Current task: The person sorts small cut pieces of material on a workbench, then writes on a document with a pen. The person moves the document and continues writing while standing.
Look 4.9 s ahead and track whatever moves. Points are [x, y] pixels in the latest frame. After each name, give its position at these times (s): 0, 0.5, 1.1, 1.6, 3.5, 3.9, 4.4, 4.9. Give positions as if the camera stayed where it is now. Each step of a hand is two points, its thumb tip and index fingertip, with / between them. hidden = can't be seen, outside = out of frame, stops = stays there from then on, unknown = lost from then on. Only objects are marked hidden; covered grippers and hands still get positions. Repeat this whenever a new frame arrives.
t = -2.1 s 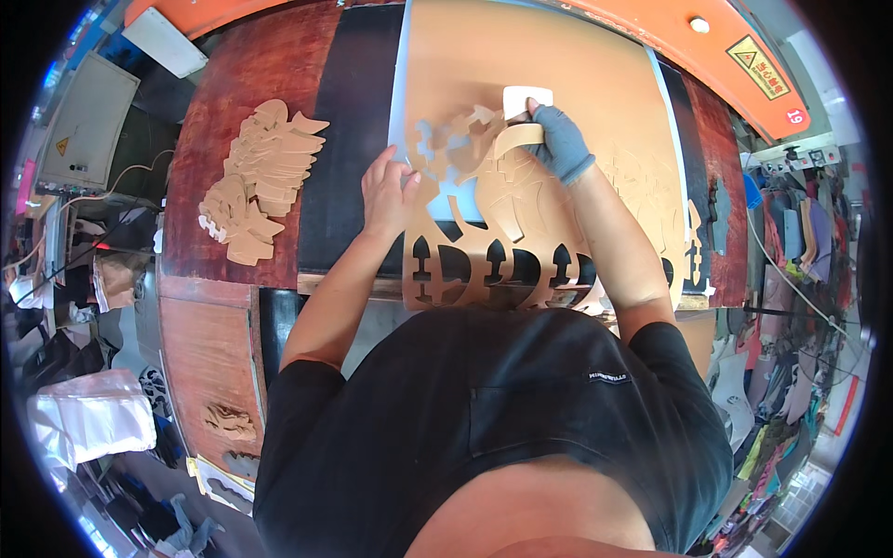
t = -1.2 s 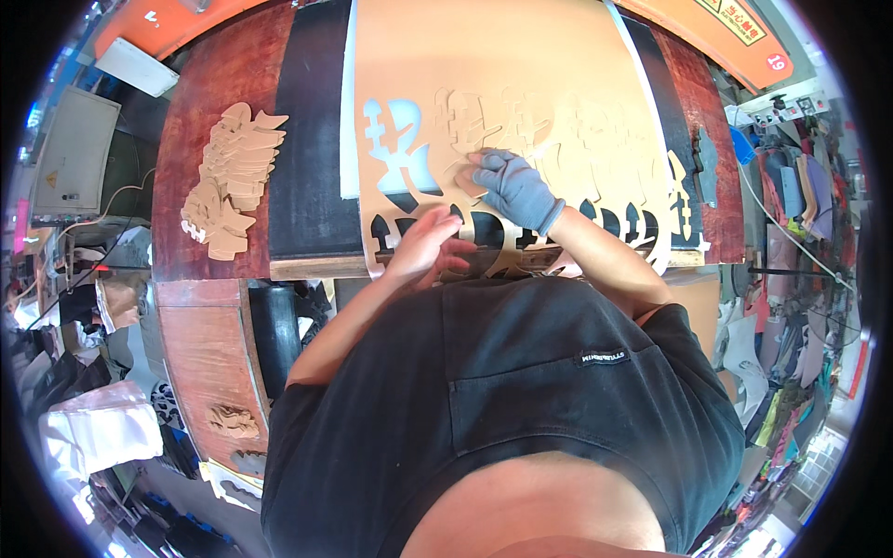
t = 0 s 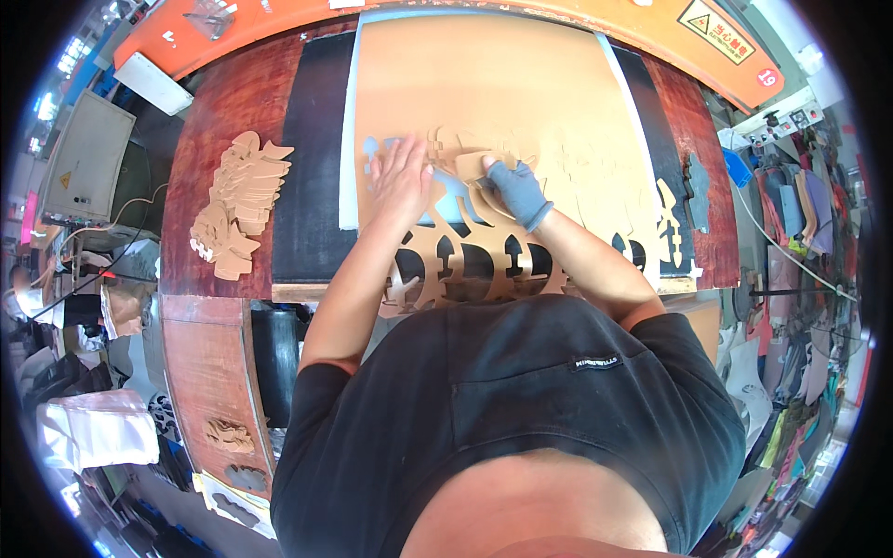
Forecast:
bunch of tan cut pieces: [472, 165] [629, 105] [516, 205] [533, 162] [618, 115] [613, 137] [674, 148] [623, 181]
left hand: [424, 173]/[417, 146] [429, 175]/[426, 146] [500, 238]/[511, 242] [499, 196]/[491, 158] [552, 227]/[555, 228] [559, 155]/[548, 131] [535, 158]/[525, 132] [594, 225]/[599, 229]
right hand: [487, 160]/[475, 168] [653, 120]/[635, 108] [521, 226]/[513, 201] [548, 165]/[536, 177] [649, 104]/[637, 102] [632, 122]/[616, 124] [699, 138]/[685, 136] [629, 218]/[625, 201]

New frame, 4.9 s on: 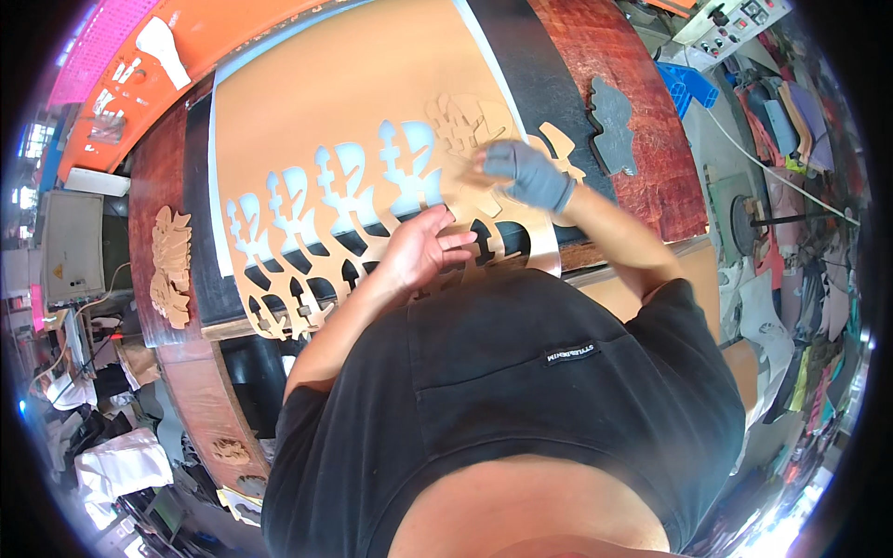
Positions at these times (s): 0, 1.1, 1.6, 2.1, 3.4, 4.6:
bunch of tan cut pieces: [467, 146] [499, 123] [614, 82] [439, 149] [170, 289] [168, 296]
left hand: [439, 210]/[452, 212] [438, 146]/[428, 115] [438, 144]/[429, 118] [418, 121]/[474, 133] [159, 295]/[165, 282] [171, 307]/[172, 301]
right hand: [493, 188]/[471, 171] [523, 129]/[510, 126] [685, 91]/[666, 74] [464, 224]/[432, 194] [153, 282]/[159, 268] [173, 301]/[182, 297]

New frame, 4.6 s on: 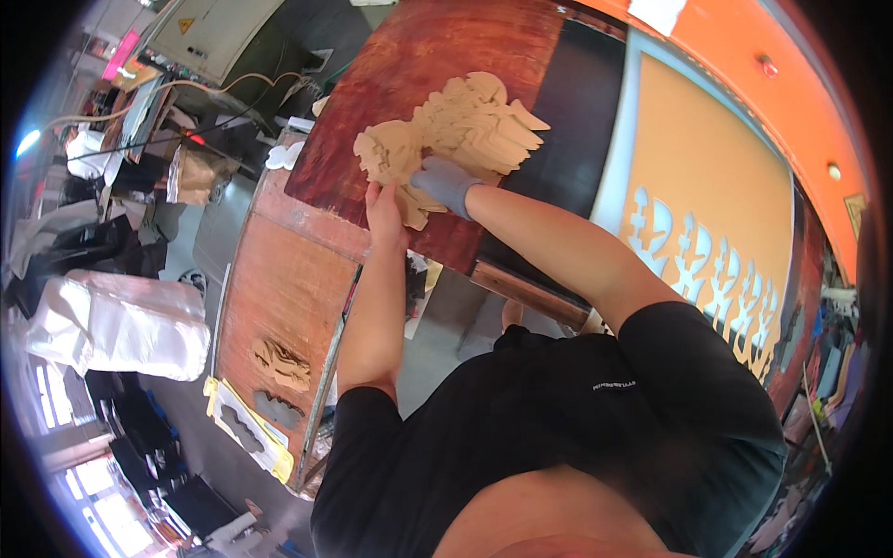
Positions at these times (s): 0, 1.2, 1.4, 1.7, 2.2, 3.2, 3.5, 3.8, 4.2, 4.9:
bunch of tan cut pieces: [395, 165] [409, 194] [398, 175] [393, 173] [397, 172] [327, 314] [270, 359] [273, 360] [283, 367] [261, 360]
single tan cut piece: hidden hidden [466, 178] [468, 177] [449, 175] [408, 174] stops
left hand: [390, 181]/[385, 172] [401, 207]/[398, 203] [380, 162]/[385, 160] [381, 157]/[388, 157] [398, 162]/[398, 160] [337, 295]/[333, 293] [275, 351]/[274, 351] [281, 358]/[283, 362] [281, 368]/[289, 365] [378, 239]/[375, 216]
right hand: [410, 181]/[415, 183] [667, 252]/[661, 222] [484, 187]/[476, 168] [410, 136]/[415, 145] [394, 162]/[398, 151] [351, 277]/[349, 271] [282, 337]/[288, 335] [275, 348]/[284, 341] [286, 366]/[296, 357] [508, 118]/[520, 113]

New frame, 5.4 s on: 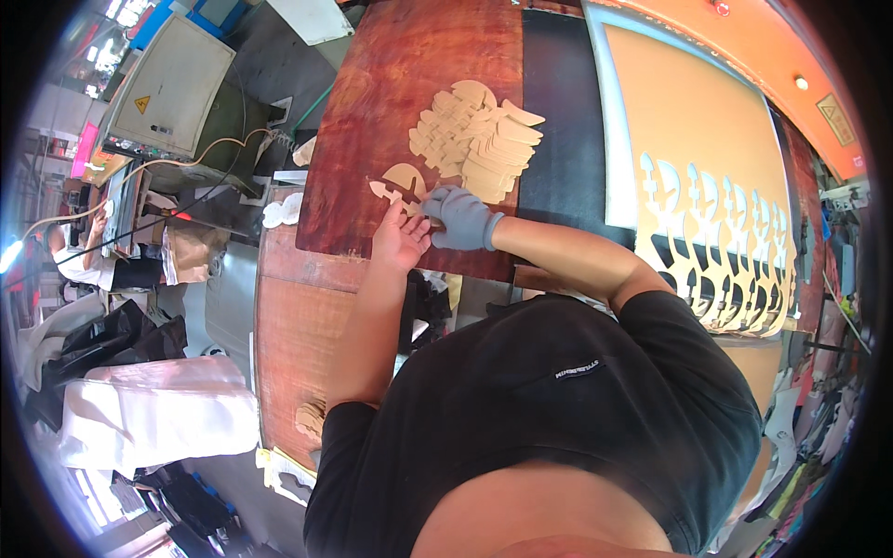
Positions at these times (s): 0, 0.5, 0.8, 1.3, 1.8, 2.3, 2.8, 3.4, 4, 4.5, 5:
fanned stack of tan cut pieces: [477, 137] [477, 137] [473, 138] [452, 151] [441, 180] [430, 193] [440, 206] [440, 206] [434, 190] [445, 186] [439, 184]
single tan cut piece: [406, 191] [421, 110] [472, 119] hidden hidden hidden [420, 151] [412, 163] [429, 181] hidden hidden
left hand: [397, 198]/[409, 208] [425, 130]/[410, 125] [454, 116]/[451, 111] [427, 154]/[432, 159] [426, 177]/[414, 172] [397, 193]/[392, 192] [390, 134]/[392, 128] [363, 162]/[377, 159] [386, 187]/[380, 186] [429, 176]/[426, 171] [430, 174]/[424, 170]
right hand: [435, 238]/[427, 212] [449, 175]/[443, 147] [486, 147]/[477, 122] [457, 154]/[462, 128] [441, 184]/[449, 168] [436, 194]/[438, 168] [448, 145]/[436, 142] [437, 159]/[436, 168] [438, 164]/[444, 150] [454, 152]/[460, 158] [434, 172]/[428, 158]

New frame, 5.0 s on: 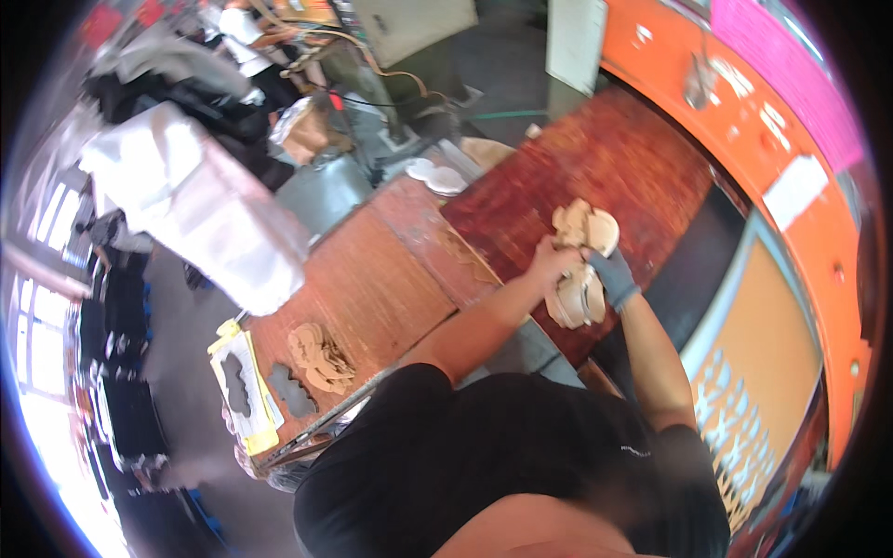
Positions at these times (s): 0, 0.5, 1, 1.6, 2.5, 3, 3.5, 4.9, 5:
fanned stack of tan cut pieces: [582, 261] [508, 286] [315, 355] [321, 348] [312, 353] stops
dark gray cut shape: [234, 382] [234, 382] [234, 382] [234, 382] [234, 382] [234, 382] [239, 381] [283, 318] [283, 319]
left hand: [580, 249]/[576, 242] [510, 273]/[492, 255] [312, 348]/[305, 346] [323, 342]/[311, 347] [365, 388]/[336, 374] [337, 411]/[311, 397] [256, 397]/[234, 390] [293, 348]/[281, 323] [293, 348]/[280, 323]
right hand: [585, 250]/[586, 236] [519, 272]/[517, 258] [308, 340]/[314, 340] [328, 355]/[341, 343] [468, 377]/[470, 373] [474, 400]/[473, 400] [321, 433]/[330, 423] [319, 425]/[314, 390] [319, 425]/[314, 390]

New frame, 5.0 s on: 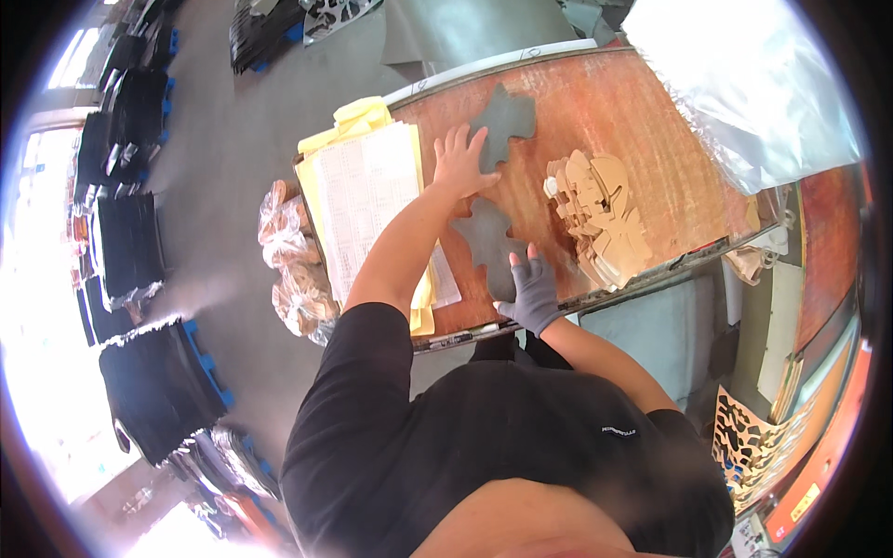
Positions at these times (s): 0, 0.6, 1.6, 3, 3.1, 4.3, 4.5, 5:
printed paper form: [370, 205] [378, 217] [385, 253] [703, 444] [715, 452] [814, 405] stops
black pen: [449, 339] [449, 339] [525, 316] hidden hidden [814, 425] [815, 432] [828, 420]
left hand: [495, 176]/[481, 130] [368, 243]/[331, 241] [346, 283]/[344, 272] [701, 479]/[731, 455] [712, 488]/[743, 464] [805, 400]/[815, 397] stops
right hand: [499, 304]/[516, 253] [475, 308]/[479, 280] [546, 321]/[547, 304] [700, 440]/[686, 404] [715, 442]/[703, 406] [806, 422]/[803, 421] [813, 431]/[812, 428] [828, 400]/[827, 394]

